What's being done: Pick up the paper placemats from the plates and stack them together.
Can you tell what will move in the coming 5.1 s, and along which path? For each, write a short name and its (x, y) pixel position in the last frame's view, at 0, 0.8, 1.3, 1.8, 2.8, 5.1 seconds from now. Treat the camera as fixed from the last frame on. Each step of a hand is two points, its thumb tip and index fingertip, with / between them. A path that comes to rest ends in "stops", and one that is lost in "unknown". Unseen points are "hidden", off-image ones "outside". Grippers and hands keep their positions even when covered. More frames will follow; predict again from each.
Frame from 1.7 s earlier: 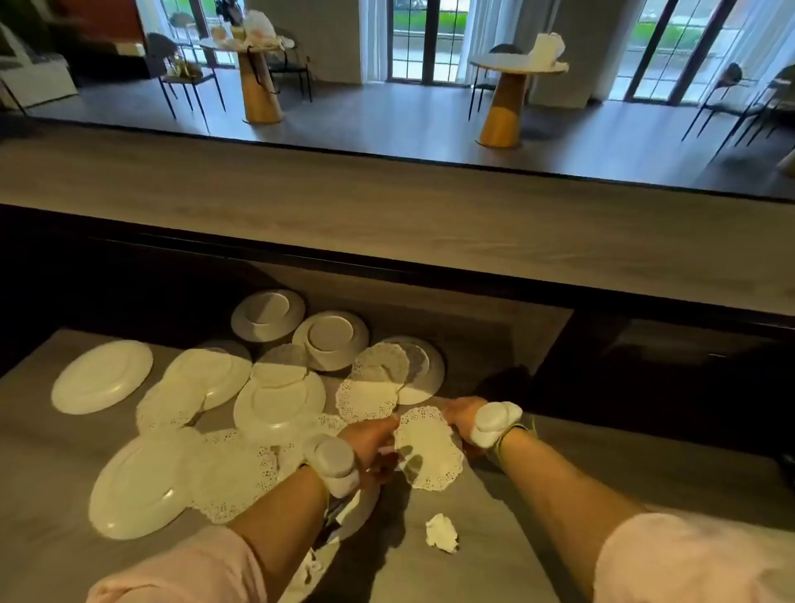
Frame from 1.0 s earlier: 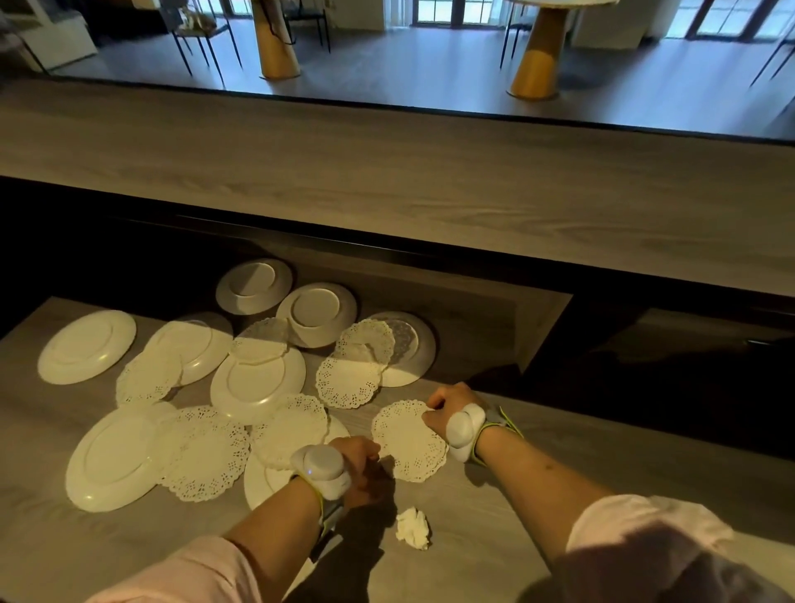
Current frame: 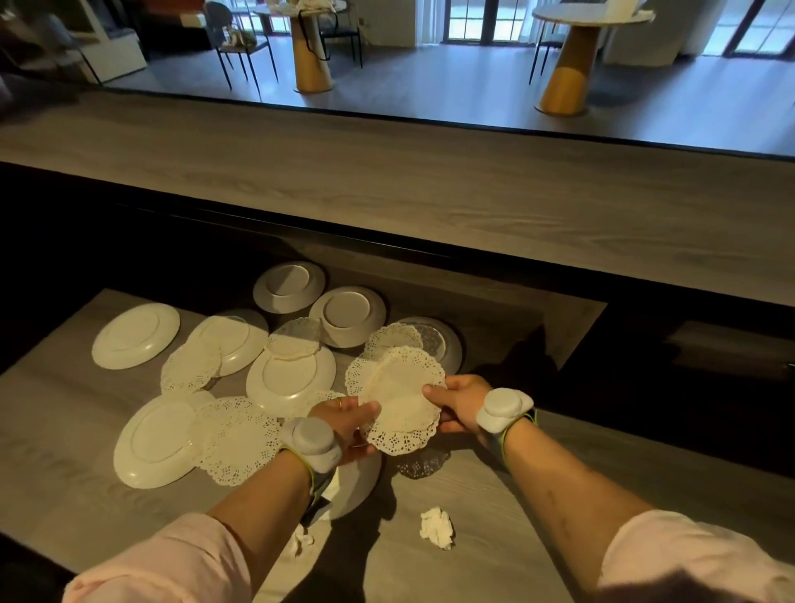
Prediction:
white paper doily: (402, 400) (332, 411) (316, 404) (317, 421) (299, 408) (181, 457)
left hand: (380, 406)/(372, 411) (303, 424)/(311, 402) (278, 419)/(296, 378) (278, 406)/(289, 399) (263, 396)/(268, 388) (156, 453)/(159, 443)
right hand: (420, 389)/(419, 387) (354, 384)/(357, 385) (332, 388)/(354, 377) (332, 406)/(348, 394) (313, 401)/(319, 396) (269, 434)/(264, 437)

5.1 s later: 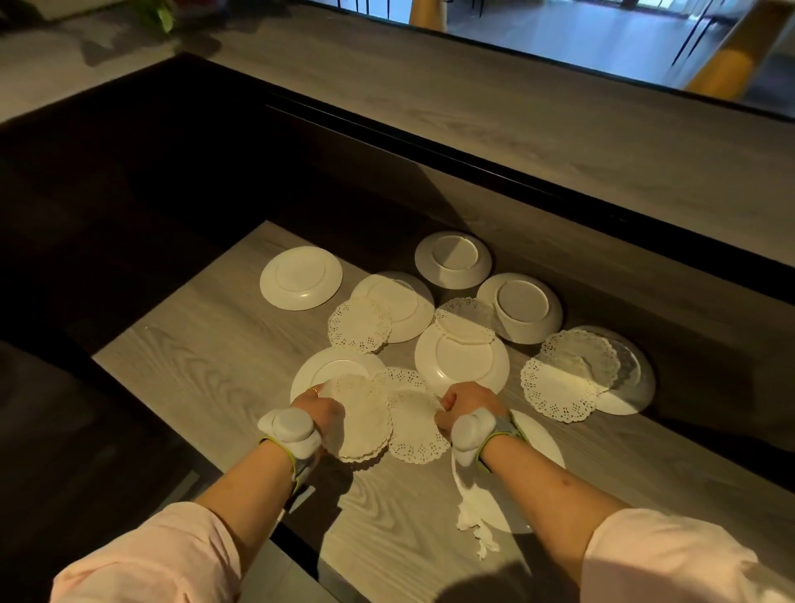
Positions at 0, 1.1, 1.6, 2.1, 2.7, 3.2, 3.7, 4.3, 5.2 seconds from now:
white paper doily: (355, 419) (341, 406) (344, 388) (344, 381) (344, 374) (320, 369) (309, 359) (333, 348) (394, 350)
white paper doily: (412, 416) (398, 428) (400, 348) (350, 347) (345, 368) hidden hidden hidden hidden
left hand: (339, 410)/(330, 397) (322, 403)/(319, 383) (326, 386)/(317, 368) (323, 349)/(349, 353) (334, 362)/(342, 360) (308, 369)/(306, 363) (295, 353)/(296, 357) (307, 322)/(326, 335) (383, 343)/(383, 339)
right hand: (442, 418)/(442, 422) (408, 393)/(399, 382) (414, 333)/(410, 330) (362, 379)/(356, 368) (357, 342)/(371, 320) (388, 344)/(373, 314) (371, 329)/(364, 326) (372, 311)/(378, 311) (451, 354)/(443, 341)

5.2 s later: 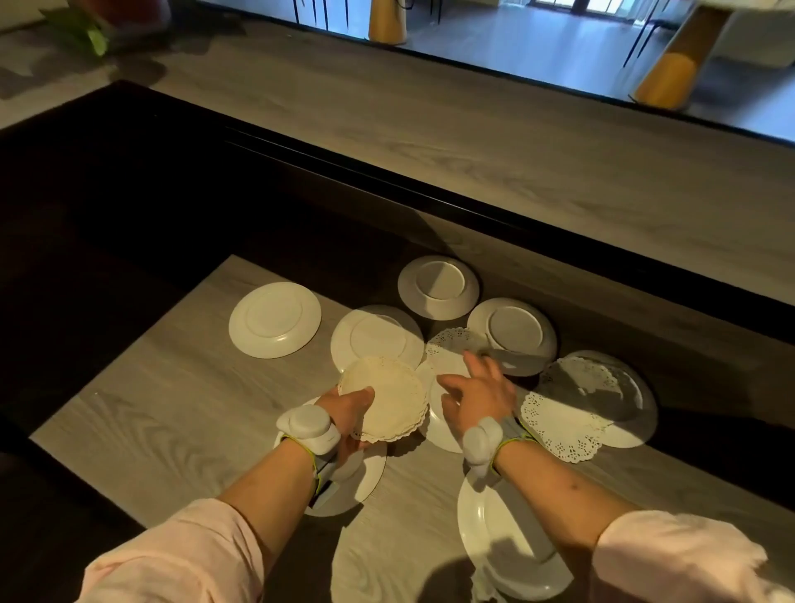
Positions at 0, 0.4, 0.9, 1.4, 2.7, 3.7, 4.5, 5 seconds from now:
white paper doily: (384, 398) (390, 394) (378, 399) (431, 421) (505, 434) (513, 429) (517, 421) (508, 441)
white paper doily: (456, 352) (457, 350) (415, 375) (435, 415) hidden hidden hidden hidden
white paper doily: (563, 424) (563, 424) (563, 424) (563, 424) (577, 399) (507, 424) hidden hidden
white paper doily: (580, 387) (580, 387) (580, 387) (580, 387) (580, 387) (580, 387) (571, 383) (539, 405)
left hand: (372, 393)/(371, 385) (379, 387)/(376, 382) (376, 391)/(372, 383) (433, 405)/(429, 395) (491, 422)/(481, 417) (512, 426)/(501, 413) (515, 416)/(496, 408) (496, 424)/(491, 419)
right hand: (446, 396)/(435, 381) (448, 383)/(444, 356) (440, 361)/(443, 334) (453, 393)/(454, 388) (581, 402)/(589, 391) (548, 421)/(546, 413) (588, 402)/(582, 397) (577, 408)/(580, 396)

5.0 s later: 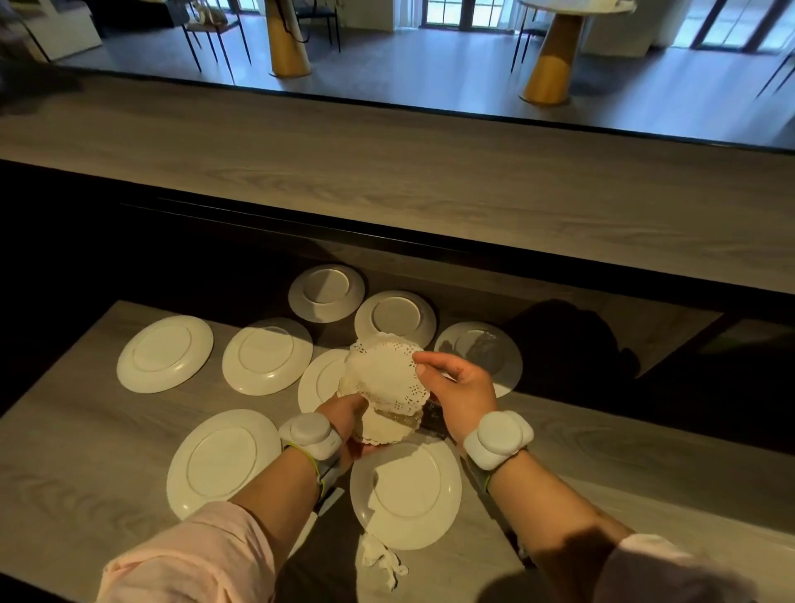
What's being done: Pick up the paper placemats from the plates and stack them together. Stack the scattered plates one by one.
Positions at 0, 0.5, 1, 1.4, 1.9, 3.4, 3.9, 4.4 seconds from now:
white paper doily: (380, 413) (387, 408) (446, 432) (511, 454) (627, 476) (717, 493) stops
white paper doily: (389, 373) (391, 406) hidden hidden hidden hidden hidden hidden
white plate: (405, 490) (405, 490) (405, 490) (405, 490) (405, 490) (405, 490) (405, 490) (412, 471)
left hand: (369, 401)/(372, 398) (369, 379)/(383, 395) (453, 426)/(448, 424) (512, 450)/(497, 449) (621, 473)/(599, 453) (544, 432)/(519, 412) (384, 460)/(391, 469) (372, 430)/(376, 448)
right hand: (417, 368)/(412, 357) (415, 405)/(410, 392) (471, 396)/(473, 390) (536, 451)/(537, 444) (664, 485)/(665, 476) (564, 445)/(553, 439) (463, 457)/(467, 457) (432, 434)/(432, 429)

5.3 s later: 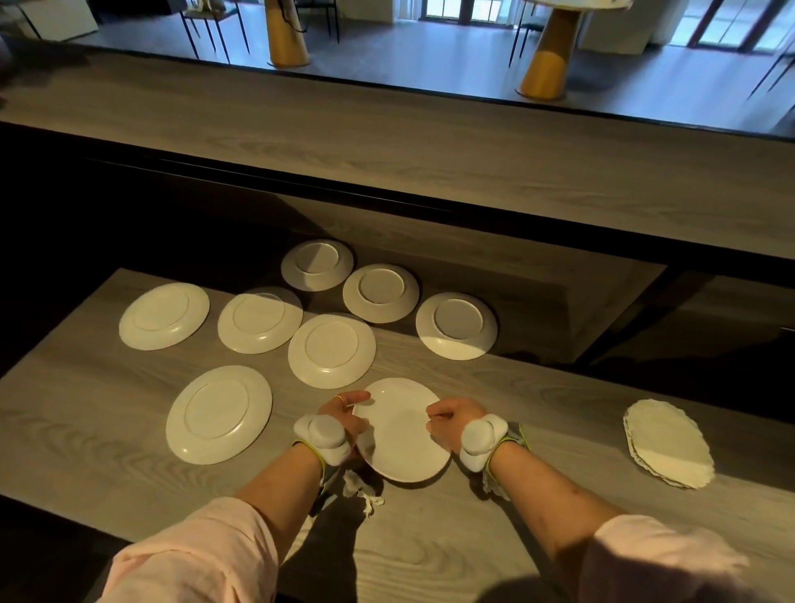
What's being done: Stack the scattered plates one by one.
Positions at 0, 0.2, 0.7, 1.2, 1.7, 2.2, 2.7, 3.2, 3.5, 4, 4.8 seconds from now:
white plate: (219, 414) (219, 414) (219, 414) (224, 413) (238, 376) (362, 399) (397, 424) (398, 431) stops
white plate: (332, 351) (332, 351) (332, 351) (332, 351) (332, 351) (332, 351) (332, 351) (332, 351) (332, 351) (329, 351) (289, 379)
left hand: (362, 432)/(373, 402) (358, 417)/(361, 399) (228, 386)/(223, 377) (198, 411)/(191, 407) (184, 345)/(213, 371) (315, 414)/(317, 380) (353, 415)/(356, 393) (344, 411)/(353, 404) (323, 377)/(323, 369) (315, 377)/(310, 348) (267, 395)/(261, 380)
right hand: (426, 426)/(426, 413) (419, 425)/(418, 412) (304, 402)/(300, 391) (260, 399)/(258, 401) (263, 371)/(261, 365) (404, 393)/(391, 383) (441, 419)/(433, 409) (435, 396)/(432, 396) (396, 366)/(385, 362) (357, 351)/(372, 340) (326, 364)/(340, 372)

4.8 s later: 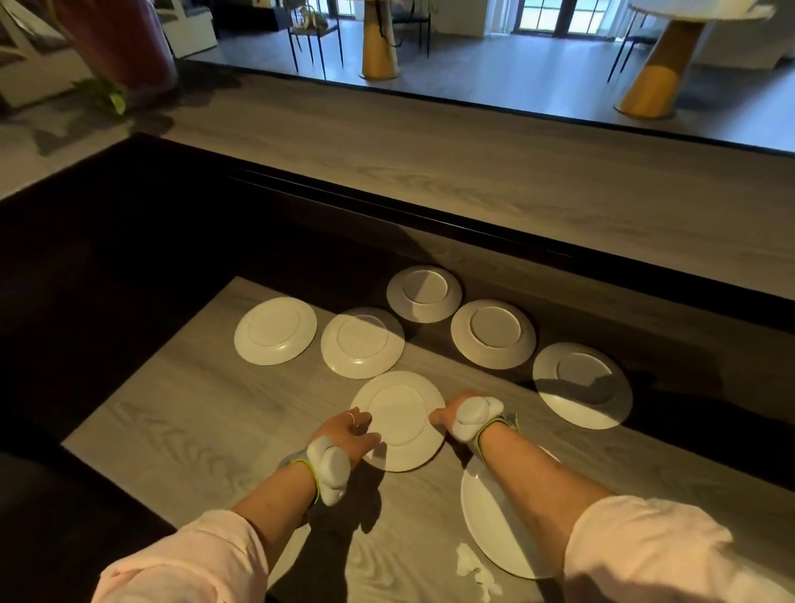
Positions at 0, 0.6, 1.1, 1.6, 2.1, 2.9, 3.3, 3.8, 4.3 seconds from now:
white plate: (397, 420) (396, 403) (491, 450) (521, 503) (517, 502) (511, 512) stops
white plate: (583, 385) (583, 385) (583, 385) (583, 385) (583, 385) (558, 396) (486, 407) (432, 423) (422, 423)
left hand: (378, 437)/(367, 415) (351, 366)/(375, 398) (446, 470)/(444, 428) (471, 493)/(465, 456) (468, 495)/(462, 461) (452, 442)/(451, 425) (417, 438)/(422, 413) (398, 443)/(395, 421) (391, 417)/(364, 404)
right hand: (437, 410)/(448, 418) (417, 409)/(413, 396) (548, 450)/(534, 435) (574, 513)/(562, 490) (570, 491)/(559, 480) (524, 423)/(524, 396) (470, 443)/(453, 404) (468, 411)/(471, 390) (447, 406)/(455, 401)

